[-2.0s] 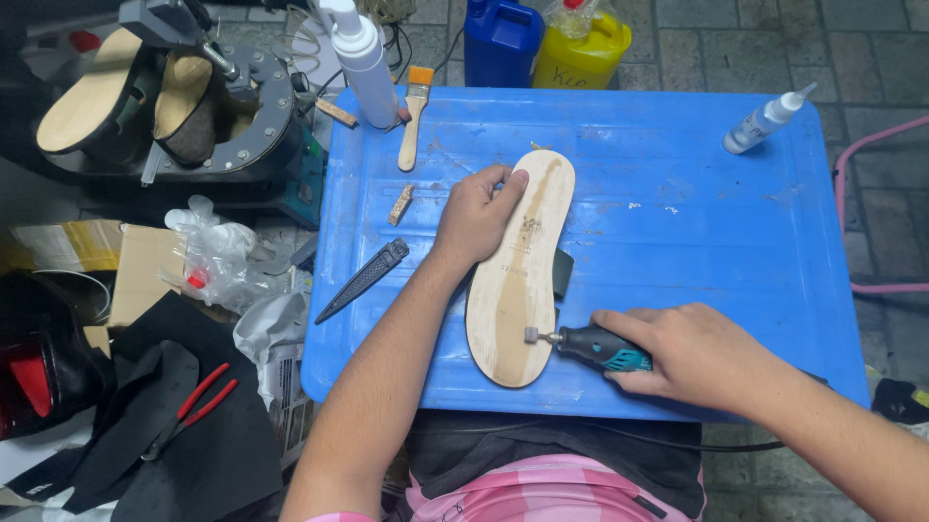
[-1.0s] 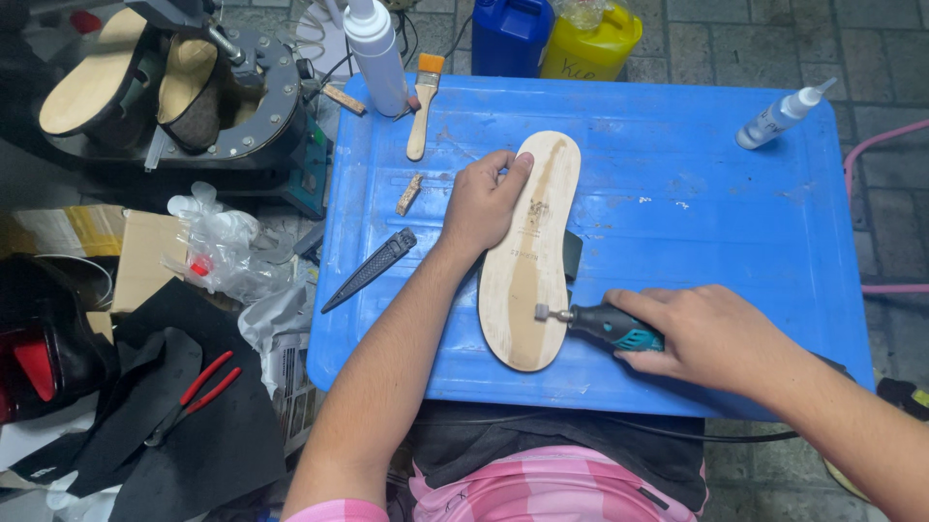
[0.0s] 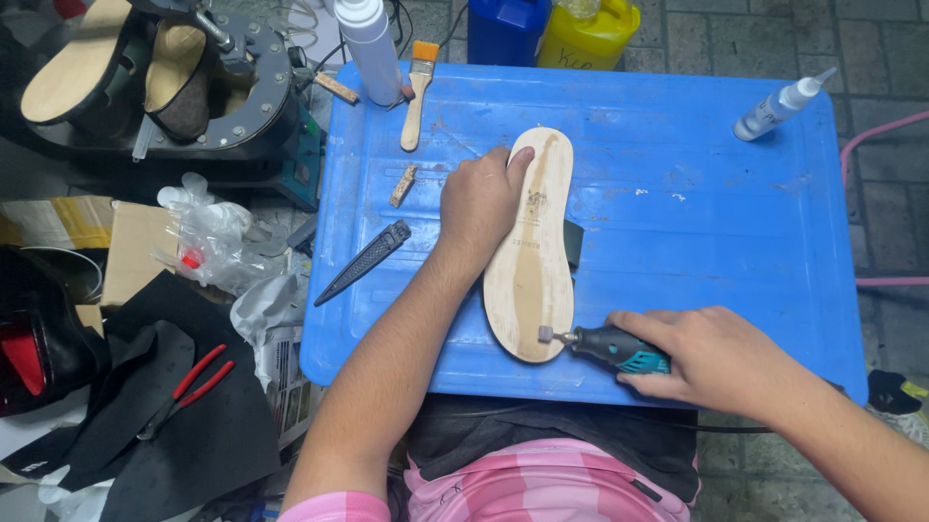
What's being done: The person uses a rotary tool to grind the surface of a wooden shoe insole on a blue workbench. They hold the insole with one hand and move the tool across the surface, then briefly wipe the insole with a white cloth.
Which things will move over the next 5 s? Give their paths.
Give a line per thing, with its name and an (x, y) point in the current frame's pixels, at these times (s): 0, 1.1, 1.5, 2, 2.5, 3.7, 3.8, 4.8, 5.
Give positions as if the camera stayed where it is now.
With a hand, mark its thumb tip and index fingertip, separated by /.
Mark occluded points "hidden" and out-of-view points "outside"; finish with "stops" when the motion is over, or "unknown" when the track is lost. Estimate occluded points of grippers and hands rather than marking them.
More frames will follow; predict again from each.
teal and black corded rotary tool: (637, 355) (646, 367) (694, 337) (676, 313) (670, 317) (673, 357) (674, 346) (676, 344) (674, 366)
left hand: (529, 151)/(508, 174) (526, 150)/(505, 164) (541, 274)/(558, 194) (507, 360)/(583, 255) (507, 359)/(580, 252) stops
right hand: (622, 384)/(605, 316) (629, 396)/(612, 329) (669, 373)/(662, 299) (662, 352)/(641, 279) (661, 352)/(630, 283) (673, 391)/(630, 327) (664, 382)/(633, 316) (664, 378)/(640, 311) (664, 399)/(625, 332)

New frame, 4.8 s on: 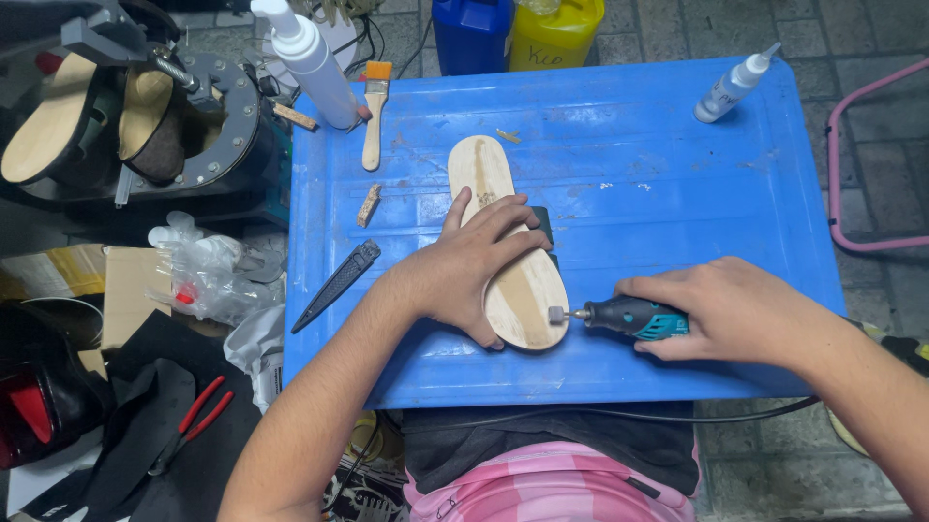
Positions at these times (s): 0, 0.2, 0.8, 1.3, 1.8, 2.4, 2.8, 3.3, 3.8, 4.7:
teal and black corded rotary tool: (653, 320) (651, 343) (648, 317) (653, 330) (640, 276) (636, 286) (651, 306) (656, 316) (661, 319) (698, 288)
left hand: (482, 352)/(547, 243) (482, 351)/(545, 242) (482, 351)/(547, 240) (484, 351)/(547, 240) (481, 352)/(548, 241) (482, 349)/(547, 239) (479, 350)/(544, 241) (479, 351)/(544, 243) (481, 352)/(546, 243) (518, 373)/(557, 244)
right hand: (644, 356)/(616, 291) (644, 377)/(601, 314) (641, 354)/(612, 290) (646, 368)/(614, 304) (627, 313)/(601, 248) (625, 324)/(599, 257) (640, 345)/(612, 279) (647, 359)/(621, 291) (649, 357)/(623, 292) (691, 272)/(648, 250)

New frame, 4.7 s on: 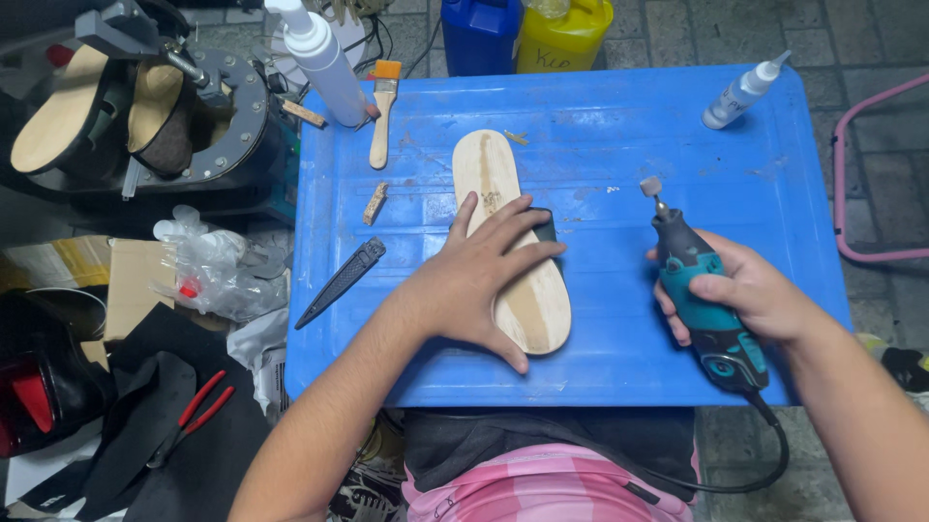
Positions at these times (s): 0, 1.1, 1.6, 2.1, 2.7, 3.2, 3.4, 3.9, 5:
sandal with pale wooden sole and dark green strap: (509, 242) (509, 242) (500, 288) (513, 231) (488, 270) (522, 276) stops
teal and black corded rotary tool: (701, 297) (641, 195) (638, 198) (642, 198) (657, 213) (641, 209) (642, 202) (634, 205) (630, 209)
left hand: (517, 379)/(560, 250) (510, 172)/(453, 112) (510, 170)/(517, 160) (486, 160)/(486, 147) (504, 186)/(505, 158) (483, 152)/(534, 162) (488, 145)/(552, 159) (494, 153)/(553, 159) (495, 153)/(548, 152)
right hand: (695, 282)/(651, 257) (644, 166)/(608, 142) (638, 168)/(602, 144) (644, 168)/(608, 141) (642, 202)/(610, 158) (612, 243)/(610, 163) (614, 235)/(609, 158) (614, 233)/(604, 159) (611, 241)/(592, 168)

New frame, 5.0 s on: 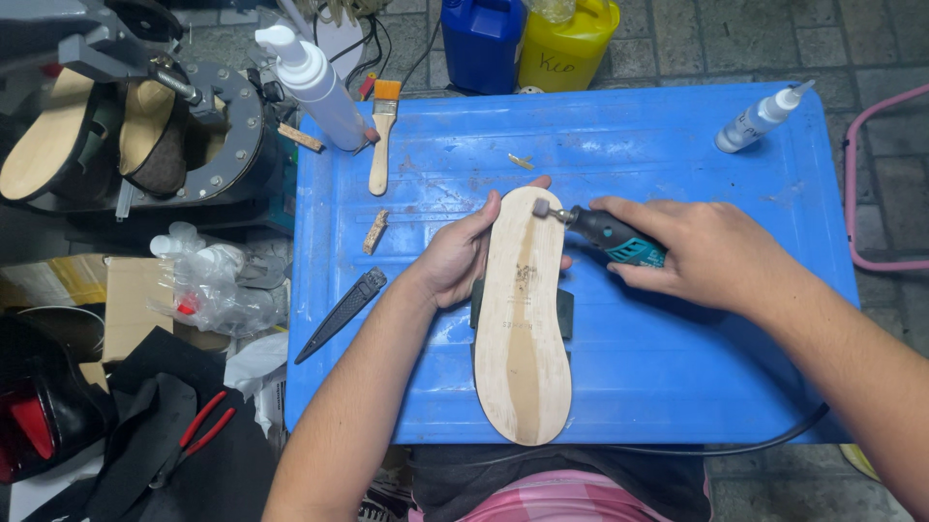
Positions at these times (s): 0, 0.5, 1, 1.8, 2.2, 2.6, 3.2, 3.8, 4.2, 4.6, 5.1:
teal and black corded rotary tool: (631, 244) (638, 238) (631, 233) (628, 258) (627, 247) (626, 238) (619, 290) (619, 307) (624, 275) (625, 284) (626, 272)
left hand: (494, 185)/(549, 181) (492, 184)/(549, 180) (494, 183)/(551, 179) (492, 182)/(546, 176) (491, 181)/(545, 176) (491, 181)/(545, 175) (493, 180)/(545, 188) (507, 189)/(537, 199) stops
right hand: (612, 275)/(592, 200) (620, 270)/(601, 198) (617, 264)/(599, 194) (618, 292)/(585, 218) (615, 279)/(591, 205) (620, 268)/(594, 191) (618, 321)/(578, 245) (619, 337)/(575, 269) (619, 310)/(587, 236) (618, 316)/(585, 244) (620, 303)/(592, 229)

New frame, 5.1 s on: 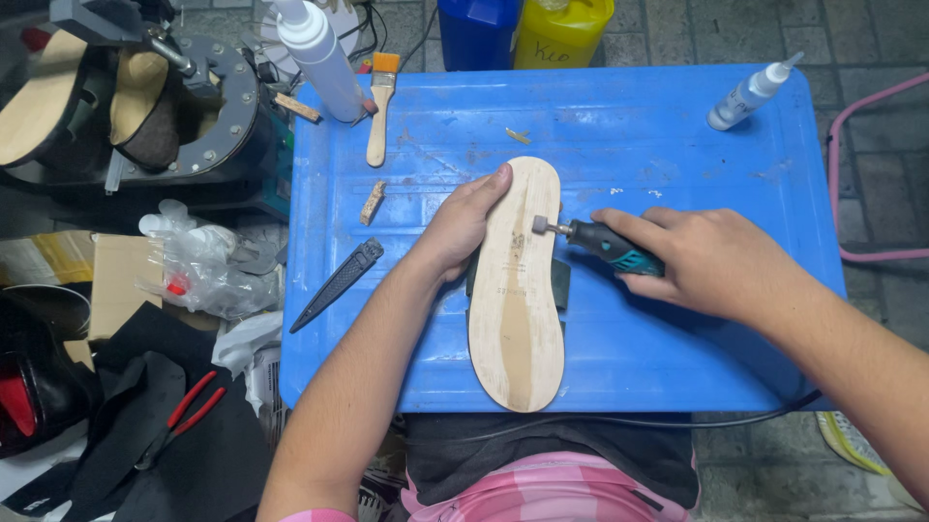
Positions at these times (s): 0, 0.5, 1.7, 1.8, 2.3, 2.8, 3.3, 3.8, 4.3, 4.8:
teal and black corded rotary tool: (630, 254) (624, 258) (622, 281) (621, 296) (681, 255) (678, 257) (682, 257) (683, 259) (649, 258) (624, 292)
left hand: (507, 170)/(535, 184) (511, 169)/(539, 180) (509, 168)/(535, 180) (510, 167)/(534, 178) (541, 281)/(516, 145) (527, 207)/(522, 157) (529, 198)/(526, 174) (520, 186)/(525, 168) (518, 178)/(529, 168) (532, 185)/(524, 194)
right hand: (623, 285)/(597, 212) (614, 291)/(584, 218) (620, 311)/(580, 238) (624, 326)/(584, 257) (682, 237)/(623, 206) (674, 239)/(622, 198) (679, 243)/(629, 211) (692, 244)/(628, 209) (627, 291)/(618, 214) (611, 328)/(582, 252)

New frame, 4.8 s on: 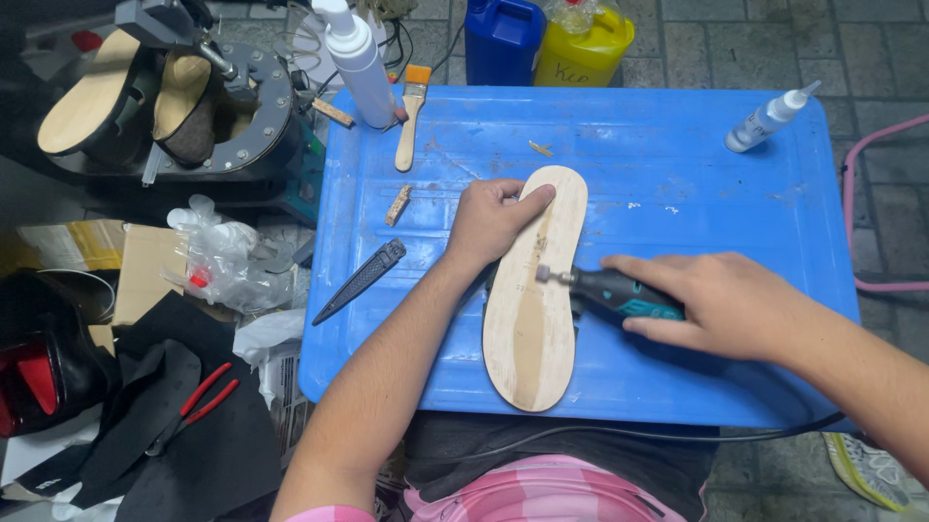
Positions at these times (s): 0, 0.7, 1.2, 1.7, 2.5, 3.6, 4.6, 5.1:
teal and black corded rotary tool: (639, 299) (640, 317) (636, 320) (643, 314) (641, 362) (635, 361) (640, 359) (637, 392)
right hand: (624, 333)/(598, 259) (632, 349)/(604, 275) (630, 351)/(597, 280) (636, 347)/(610, 273) (647, 390)/(601, 327) (643, 393)/(590, 324) (649, 389)/(608, 320) (650, 428)/(594, 354)

